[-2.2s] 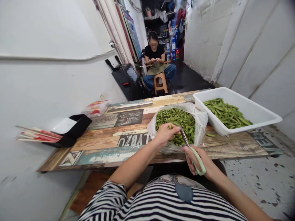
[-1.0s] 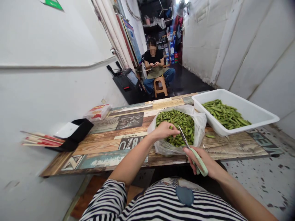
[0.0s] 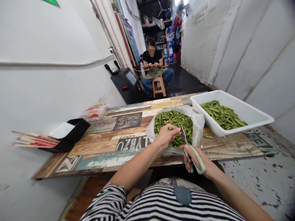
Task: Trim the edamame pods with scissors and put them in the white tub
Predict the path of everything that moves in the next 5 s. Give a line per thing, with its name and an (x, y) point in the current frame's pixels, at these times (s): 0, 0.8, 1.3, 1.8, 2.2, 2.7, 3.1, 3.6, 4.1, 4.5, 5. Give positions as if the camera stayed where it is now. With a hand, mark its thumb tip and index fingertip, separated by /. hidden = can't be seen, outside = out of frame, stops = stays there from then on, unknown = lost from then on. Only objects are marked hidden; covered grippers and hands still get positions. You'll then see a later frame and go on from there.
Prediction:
scissors with pale green handles: (189, 149) (199, 161) (199, 158) (193, 150) (189, 149) (189, 148) (189, 147) (188, 151) (191, 151) (189, 150) (189, 146)
handful of green edamame pods: (171, 129) (211, 89) hidden hidden hidden hidden hidden hidden hidden hidden hidden
handful of green edamame pods: hidden hidden hidden (170, 125) (173, 130) (171, 126) (173, 131) (166, 125) (168, 124) (170, 124) (174, 129)
left hand: (182, 128)/(175, 130) (223, 91)/(220, 90) (166, 122)/(168, 121) (176, 128)/(172, 125) (179, 132)/(176, 132) (176, 127)/(173, 127) (178, 125)/(172, 129) (169, 123)/(165, 123) (169, 120)/(171, 121) (175, 129)/(174, 123) (177, 133)/(175, 132)
right hand: (183, 146)/(184, 157) (195, 161)/(190, 163) (194, 158)/(189, 157) (188, 150)/(185, 150) (183, 148)/(181, 150) (183, 146)/(181, 150) (184, 146)/(180, 149) (182, 149)/(184, 157) (186, 150)/(187, 159) (186, 148)/(187, 158) (182, 144)/(186, 153)

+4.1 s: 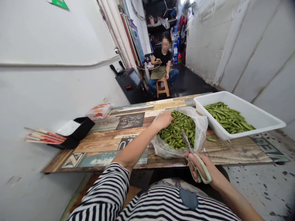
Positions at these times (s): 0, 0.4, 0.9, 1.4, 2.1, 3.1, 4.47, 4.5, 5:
handful of green edamame pods: (170, 126) (172, 125) (176, 131) (175, 131) (175, 132) hidden (173, 128) stops
left hand: (171, 122)/(173, 122) (176, 131)/(176, 125) (179, 135)/(177, 134) (179, 137)/(177, 133) (181, 133)/(176, 133) (163, 119)/(162, 118) (181, 128)/(180, 129) stops
right hand: (188, 154)/(189, 162) (187, 151)/(189, 162) (184, 147)/(188, 157) (185, 147)/(188, 156) (184, 149)/(185, 161) (185, 153)/(184, 159) (187, 148)/(188, 157) (186, 149)/(187, 158) (184, 150)/(186, 158)

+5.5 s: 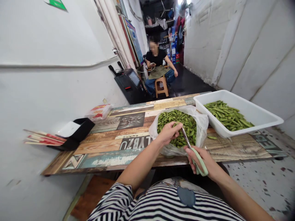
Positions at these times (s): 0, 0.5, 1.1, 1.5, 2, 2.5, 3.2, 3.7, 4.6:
scissors with pale green handles: (191, 150) (193, 147) (195, 149) (195, 151) (200, 155) (194, 152) (188, 149) (189, 149) (193, 150)
left hand: (182, 125)/(181, 126) (184, 126)/(179, 128) (184, 129)/(180, 131) (186, 121)/(184, 123) (190, 109)/(191, 111) (170, 128)/(172, 126) (177, 130)/(176, 130) (181, 129)/(179, 133) (181, 134)/(181, 133)
right hand: (185, 148)/(184, 151) (189, 145)/(190, 156) (192, 145)/(189, 154) (189, 149)/(192, 158) (195, 153)/(192, 156) (189, 150)/(190, 157) (184, 145)/(185, 156) (184, 144)/(183, 150) (188, 148)/(186, 152)

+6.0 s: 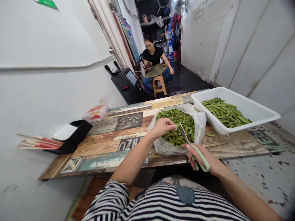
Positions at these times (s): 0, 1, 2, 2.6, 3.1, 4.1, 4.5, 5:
left hand: (178, 127)/(176, 129) (179, 120)/(176, 121) (165, 115)/(168, 115) (181, 126)/(178, 130) (180, 128)/(178, 128) (169, 115)/(169, 114) (176, 126)/(177, 128) (177, 129)/(175, 132)

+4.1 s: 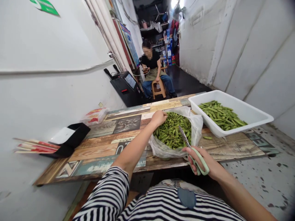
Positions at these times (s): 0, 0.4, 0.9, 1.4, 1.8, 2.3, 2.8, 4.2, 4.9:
scissors with pale green handles: (190, 150) (188, 148) (185, 146) (185, 148) (187, 146) (189, 147) (190, 150) (188, 149) (189, 147)
handful of green edamame pods: (172, 129) (172, 128) (171, 129) (172, 129) (173, 130) (167, 132) hidden (172, 134) (168, 133)
left hand: (166, 117)/(167, 117) (174, 129)/(174, 131) (174, 131)/(172, 135) (176, 128)/(172, 129) (179, 129)/(173, 130) (169, 128)/(167, 128) (172, 142)/(176, 141) (177, 130)/(173, 131) (172, 128)/(169, 128)
right hand: (184, 147)/(188, 155) (182, 145)/(185, 155) (179, 150)/(184, 156) (181, 144)/(180, 152) (181, 144)/(181, 152) (183, 145)/(184, 150) (185, 148)/(186, 155) (184, 148)/(186, 160) (182, 147)/(186, 154)

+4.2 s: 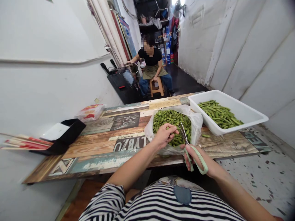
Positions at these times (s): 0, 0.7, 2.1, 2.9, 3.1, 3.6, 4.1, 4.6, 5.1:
scissors with pale green handles: (189, 147) (189, 145) (188, 146) (188, 147) (188, 146) (188, 146) (192, 149) (202, 150) (204, 153)
handful of green edamame pods: (172, 131) (168, 130) (173, 131) (170, 126) (172, 128) (173, 130) (192, 101) hidden hidden
left hand: (178, 127)/(174, 129) (172, 125)/(169, 126) (176, 133)/(177, 135) (177, 127)/(173, 124) (179, 130)/(176, 129) (178, 132)/(177, 131) (201, 103)/(201, 102) (172, 154)/(177, 130) (167, 138)/(171, 130)
right hand: (185, 145)/(186, 157) (183, 144)/(186, 152) (183, 150)/(184, 150) (184, 145)/(184, 155) (182, 146)/(179, 148) (181, 148)/(183, 152) (187, 146)/(186, 153) (196, 150)/(192, 148) (198, 151)/(195, 148)

